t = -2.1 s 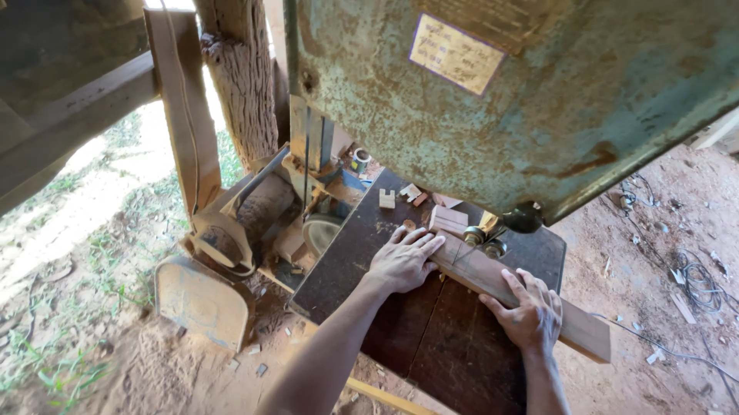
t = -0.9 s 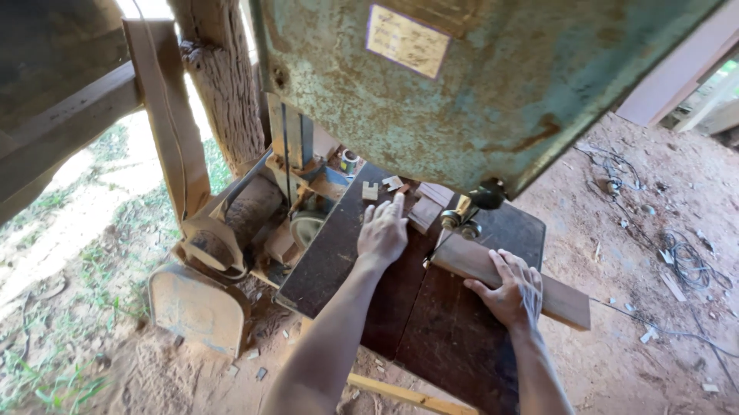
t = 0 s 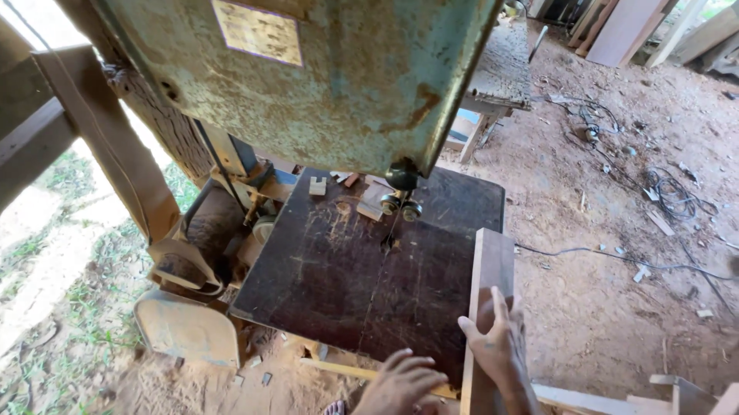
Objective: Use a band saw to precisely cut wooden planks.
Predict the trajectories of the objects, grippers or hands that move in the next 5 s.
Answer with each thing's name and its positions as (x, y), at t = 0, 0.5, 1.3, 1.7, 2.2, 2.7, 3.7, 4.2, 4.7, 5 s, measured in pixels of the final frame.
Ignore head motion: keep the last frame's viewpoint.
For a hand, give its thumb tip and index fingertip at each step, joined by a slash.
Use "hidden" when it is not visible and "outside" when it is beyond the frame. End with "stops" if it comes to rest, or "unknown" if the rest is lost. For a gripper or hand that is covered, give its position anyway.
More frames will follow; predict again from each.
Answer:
brown wooden plank: (490, 323) (529, 292) (498, 370) (470, 321) (473, 298) (473, 294) (477, 292) (477, 293) (478, 288) (479, 288)
left hand: (439, 409)/(445, 384) (446, 375)/(443, 348) (376, 349)/(366, 319) (377, 314)/(373, 276) (383, 297)/(381, 264) (393, 302)/(387, 266) (475, 334)/(468, 273) (483, 302)/(465, 268) stops
right hand: (459, 318)/(499, 284) (535, 266)/(532, 250) (491, 404)/(476, 345) (450, 338)/(461, 287) (445, 317)/(467, 271) (428, 306)/(455, 267) (476, 317)/(503, 274) (478, 321)/(502, 275) stops

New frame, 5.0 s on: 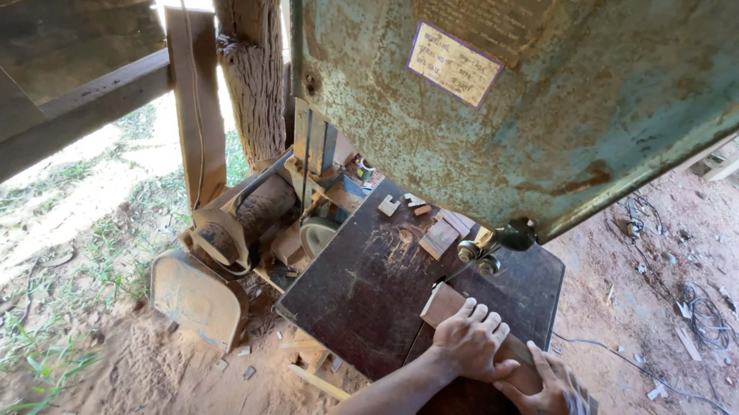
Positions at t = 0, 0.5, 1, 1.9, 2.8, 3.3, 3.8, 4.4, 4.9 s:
brown wooden plank: (507, 352) (507, 350) (508, 348) (510, 346) (511, 344) (511, 344) stops
left hand: (515, 365)/(498, 327) (516, 361)/(498, 326) (516, 358)/(498, 326) (517, 354)/(499, 322) (517, 350)/(500, 321) (517, 349)/(501, 320) (518, 347)/(501, 318) (518, 344)/(502, 317) (517, 341)/(501, 314)
right hand: (499, 386)/(534, 346) (499, 383)/(535, 341) (501, 382)/(534, 342) (501, 376)/(535, 337) (507, 380)/(511, 351) (504, 374)/(528, 340) (506, 373)/(529, 340) (507, 369)/(536, 331) (508, 366)/(538, 327)

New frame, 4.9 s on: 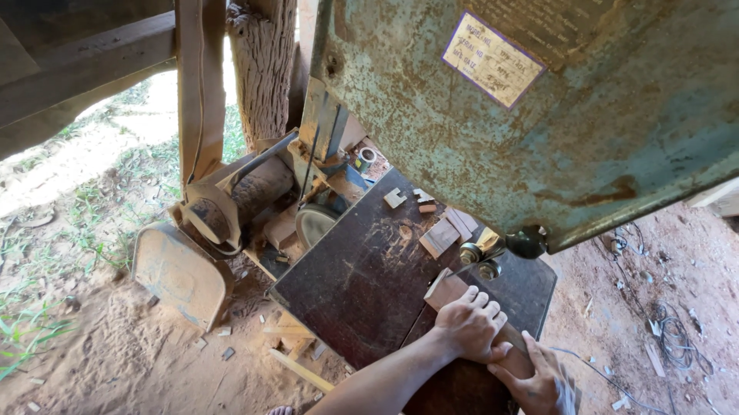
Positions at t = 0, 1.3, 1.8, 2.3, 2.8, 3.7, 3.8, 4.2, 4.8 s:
brown wooden plank: (502, 345) (504, 341) (506, 338) (506, 338) (505, 334) (503, 326) (503, 325) (503, 322) (489, 321)
left hand: (508, 347)/(493, 320) (510, 342)/(497, 315) (510, 341)/(498, 315) (510, 338)/(498, 312) (510, 334)/(498, 309) (511, 330)/(498, 306) (510, 329)/(499, 304) (511, 329)/(500, 305) (502, 327)/(495, 302)
right hand: (493, 371)/(526, 335) (496, 367)/(529, 333) (496, 365)/(531, 331) (496, 362)/(529, 327) (495, 360)/(530, 323) (495, 352)/(530, 319) (495, 352)/(530, 318) (494, 350)/(531, 317) (487, 347)/(525, 315)

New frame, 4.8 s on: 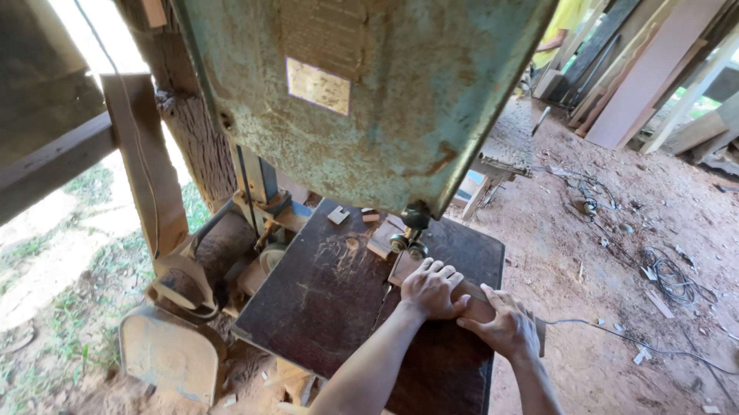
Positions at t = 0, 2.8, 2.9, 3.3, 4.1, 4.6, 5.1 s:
brown wooden plank: (466, 302) outside outside outside outside hidden hidden
reddish wooden plank with a rough edge: hidden outside outside outside outside (442, 402) (449, 359)
right hand: (461, 322)/(489, 284) outside outside outside outside outside (478, 414)/(485, 355)

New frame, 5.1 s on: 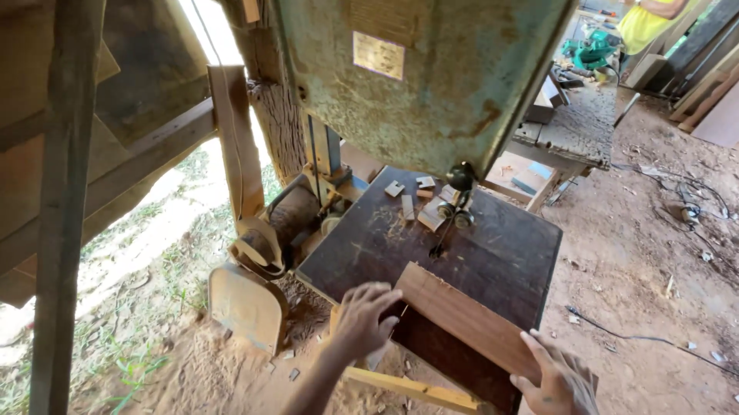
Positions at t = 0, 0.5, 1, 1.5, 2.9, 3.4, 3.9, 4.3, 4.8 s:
reddish wooden plank with a rough edge: (491, 331) (498, 325) (499, 312) (501, 310) (504, 306) stops
left hand: (398, 322)/(401, 302) (398, 288)/(407, 262) (406, 277)/(413, 251) (409, 274)/(415, 247) (411, 271)/(417, 245) stops
right hand: (514, 381)/(527, 328) (467, 329)/(510, 303) (468, 317)/(509, 292) (469, 314)/(511, 289) (473, 313)/(515, 287) stops

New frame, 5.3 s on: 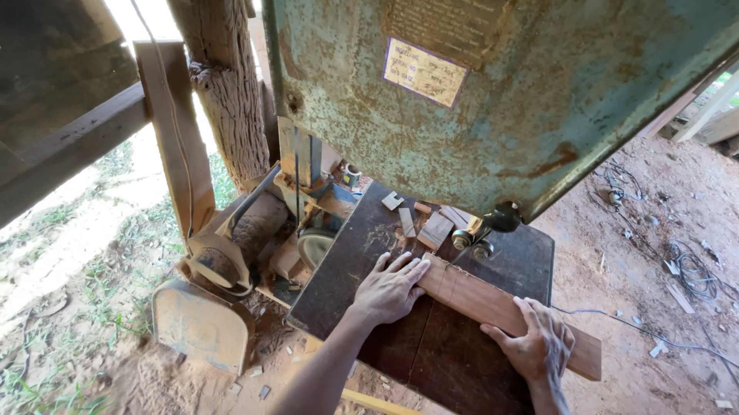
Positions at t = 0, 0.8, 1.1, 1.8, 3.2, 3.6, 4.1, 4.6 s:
reddish wooden plank with a rough edge: (508, 315) (508, 311) (507, 311) (507, 310) (508, 306) (509, 305) stops
right hand: (484, 328)/(520, 301) (485, 325)/(521, 298) (484, 325)/(520, 298) (485, 324)/(520, 297) (487, 320)/(522, 294) (487, 318)/(522, 291) stops

